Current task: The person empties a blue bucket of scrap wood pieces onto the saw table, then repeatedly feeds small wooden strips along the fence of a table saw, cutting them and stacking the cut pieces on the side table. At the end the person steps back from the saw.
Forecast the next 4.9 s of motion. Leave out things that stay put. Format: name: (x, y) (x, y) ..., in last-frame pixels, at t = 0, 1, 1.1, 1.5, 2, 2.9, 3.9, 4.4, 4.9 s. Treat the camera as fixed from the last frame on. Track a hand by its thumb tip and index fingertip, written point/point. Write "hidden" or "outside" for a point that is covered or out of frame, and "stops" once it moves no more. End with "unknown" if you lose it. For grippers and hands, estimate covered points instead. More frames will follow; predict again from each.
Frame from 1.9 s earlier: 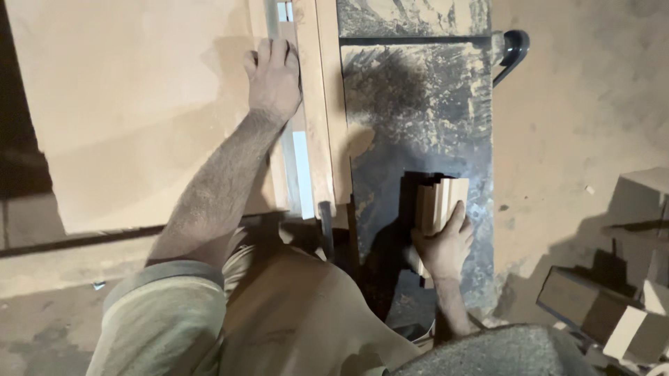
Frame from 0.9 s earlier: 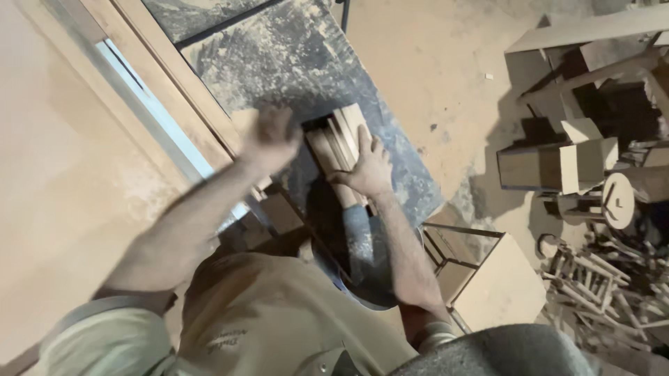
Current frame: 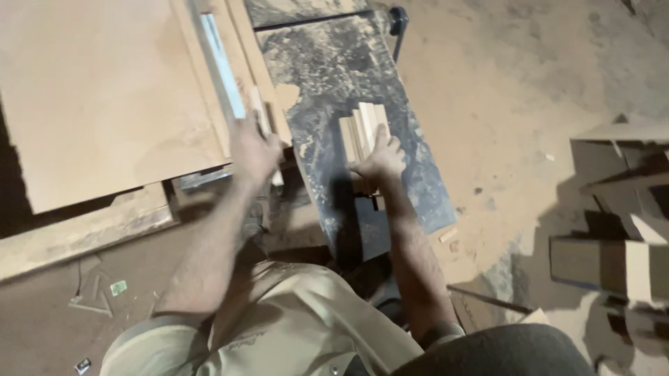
bundle of wooden strips: (366, 146) (382, 158) (382, 160) (379, 162) (375, 158) (379, 145) (389, 161) (390, 164) (381, 159)
small wooden strip: (264, 134) (241, 90) (235, 77) (222, 49) (221, 15) hidden hidden hidden hidden
small wooden strip: hidden hidden hidden hidden hidden (231, 108) (230, 72) (215, 19) outside
left hand: (272, 133)/(260, 113) (239, 91)/(236, 80) (234, 81)/(231, 70) (221, 46)/(218, 37) (245, 13)/outside (250, 122)/(234, 100) (239, 100)/(231, 77) (220, 38)/(218, 25) (320, 88)/(318, 78)
right hand: (349, 168)/(386, 124) (360, 178)/(395, 135) (360, 181)/(395, 138) (358, 183)/(395, 141) (361, 174)/(395, 134) (362, 157)/(395, 122) (372, 172)/(404, 138) (374, 181)/(408, 143) (362, 176)/(404, 140)

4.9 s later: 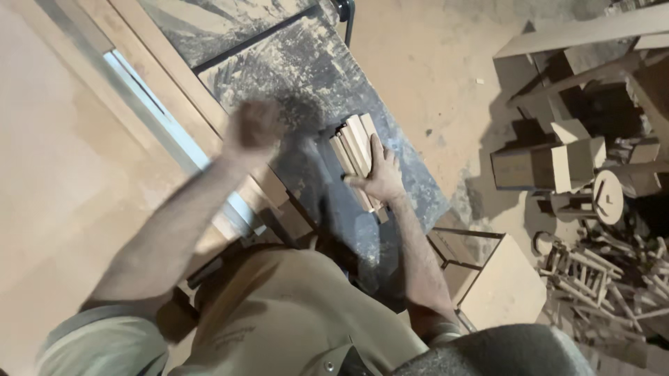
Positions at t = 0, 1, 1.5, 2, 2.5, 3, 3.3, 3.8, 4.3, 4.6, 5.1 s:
bundle of wooden strips: (361, 162) (352, 150) (353, 152) (354, 151) (359, 158) (361, 169) (359, 171) (344, 168) (345, 160) (351, 159) (354, 166)
small wooden strip: hidden (331, 169) (321, 175) (213, 185) (218, 177) (164, 121) (132, 97) (56, 14) hidden hidden hidden
small wooden strip: hidden hidden hidden hidden hidden hidden hidden hidden hidden (323, 167) (232, 195)
left hand: (290, 119)/(282, 106) (332, 175)/(326, 151) (323, 175)/(315, 159) (217, 176)/(207, 173) (236, 190)/(207, 162) (174, 136)/(153, 111) (140, 107)/(117, 83) (195, 80)/(175, 57) (329, 183)/(312, 153) (330, 192)/(327, 160) (243, 206)/(224, 190)
right hand: (347, 184)/(378, 136) (339, 171)/(362, 121) (337, 176)/(363, 123) (344, 171)/(359, 122) (351, 179)/(367, 133) (356, 195)/(370, 148) (352, 199)/(368, 153) (330, 207)/(361, 150) (332, 187)/(356, 145) (340, 181)/(365, 138) (349, 183)/(362, 146)

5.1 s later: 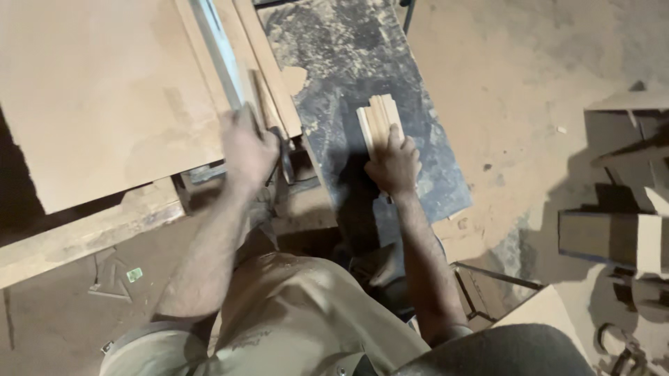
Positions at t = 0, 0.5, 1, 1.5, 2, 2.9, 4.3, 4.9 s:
bundle of wooden strips: (383, 141) (387, 142) (384, 146) (384, 149) (368, 141) (374, 134) (376, 144) (370, 144)
small wooden strip: (258, 120) (254, 108) (233, 61) outside hidden hidden hidden hidden
small wooden strip: hidden hidden hidden hidden hidden (329, 129) (218, 39) outside
left hand: (265, 133)/(253, 113) (266, 131)/(255, 105) (244, 84)/(231, 53) (214, 9)/outside (347, 125)/(338, 111) (329, 138)/(325, 121) (223, 49)/(220, 30) outside
right hand: (374, 157)/(396, 123) (373, 168)/(399, 129) (371, 170)/(398, 136) (369, 172)/(399, 138) (357, 166)/(392, 127) (359, 158)/(390, 117) (364, 171)/(391, 130) (364, 164)/(393, 131)

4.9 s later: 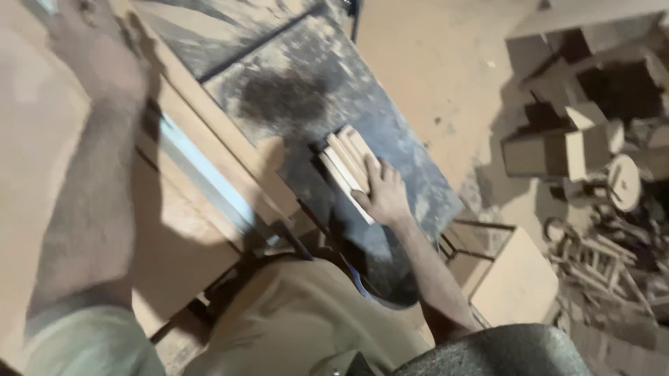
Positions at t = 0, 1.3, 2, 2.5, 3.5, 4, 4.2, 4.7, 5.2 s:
bundle of wooden strips: (353, 172) (342, 153) (351, 159) (354, 158) (352, 158) (345, 157) stops
small wooden strip: hidden (231, 181) (229, 175) (191, 131) (134, 59) hidden hidden hidden hidden
small wooden strip: hidden hidden hidden hidden (330, 167) (326, 165) (325, 158) (219, 171) (221, 166)
left hand: (126, 30)/(104, 5) (233, 182)/(232, 180) (248, 199)/(214, 167) (217, 158)/(179, 128) (160, 85)/(125, 57) (292, 127)/(292, 115) (304, 152)/(304, 147) (236, 181)/(216, 181) (237, 183)/(213, 155)
right hand: (353, 194)/(371, 155) (338, 173)/(350, 136) (346, 183)/(359, 142) (351, 187)/(363, 145) (350, 189)/(367, 146) (345, 188)/(364, 142) (341, 182)/(359, 136) (338, 175)/(354, 134) (341, 177)/(353, 137)

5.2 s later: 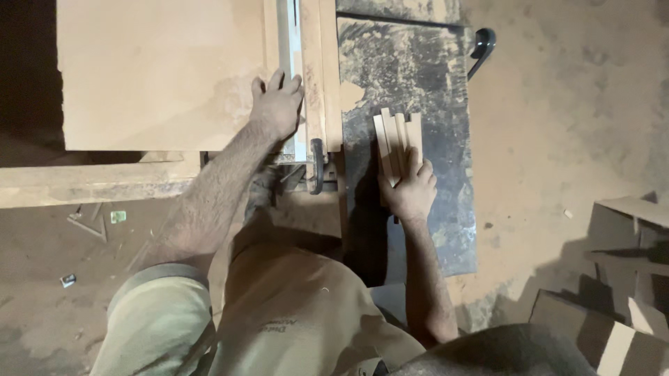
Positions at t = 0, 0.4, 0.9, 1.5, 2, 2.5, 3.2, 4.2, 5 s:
bundle of wooden strips: (399, 157) (399, 164) (398, 169) (413, 161) (413, 165) (411, 164) (411, 174) (407, 173) (406, 159)
small wooden strip: (299, 99) (295, 54) outside hidden hidden hidden hidden hidden hidden
small wooden strip: hidden hidden hidden (379, 169) (379, 130) (298, 110) (294, 46) outside hidden
left hand: (300, 121)/(300, 87) (294, 82)/(293, 51) (291, 15)/outside (383, 159)/(380, 145) (376, 147)/(382, 102) (297, 114)/(297, 106) (294, 48)/(296, 32) (379, 139)/(388, 132) (298, 110)/(297, 88)
right hand: (382, 175)/(416, 148) (381, 189)/(415, 158) (382, 192)/(420, 165) (393, 173)/(438, 161) (392, 182)/(434, 161) (392, 180)/(429, 157) (393, 196)/(428, 172) (403, 186)/(434, 167) (398, 174)/(425, 152)

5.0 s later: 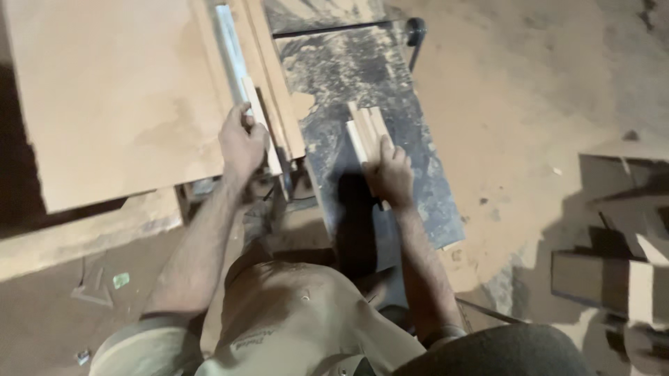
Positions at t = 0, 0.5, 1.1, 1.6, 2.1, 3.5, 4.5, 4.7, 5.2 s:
small wooden strip: (261, 125) (261, 132) (244, 84) (231, 37) hidden hidden hidden hidden hidden
small wooden strip: hidden hidden hidden hidden hidden (262, 129) (256, 114) (249, 88) (237, 47)
left hand: (257, 129)/(252, 110) (261, 132)/(258, 117) (244, 76)/(240, 60) (226, 29)/(225, 18) (325, 84)/(327, 87) (259, 133)/(258, 131) (260, 133)/(250, 111) (252, 103)/(245, 82) (244, 64)/(232, 48)
right hand: (367, 165)/(386, 138) (370, 165)/(387, 138) (374, 186)/(390, 153) (365, 176)/(388, 152) (373, 170)/(395, 149) (366, 167)/(379, 141) (370, 176)/(385, 151) stops

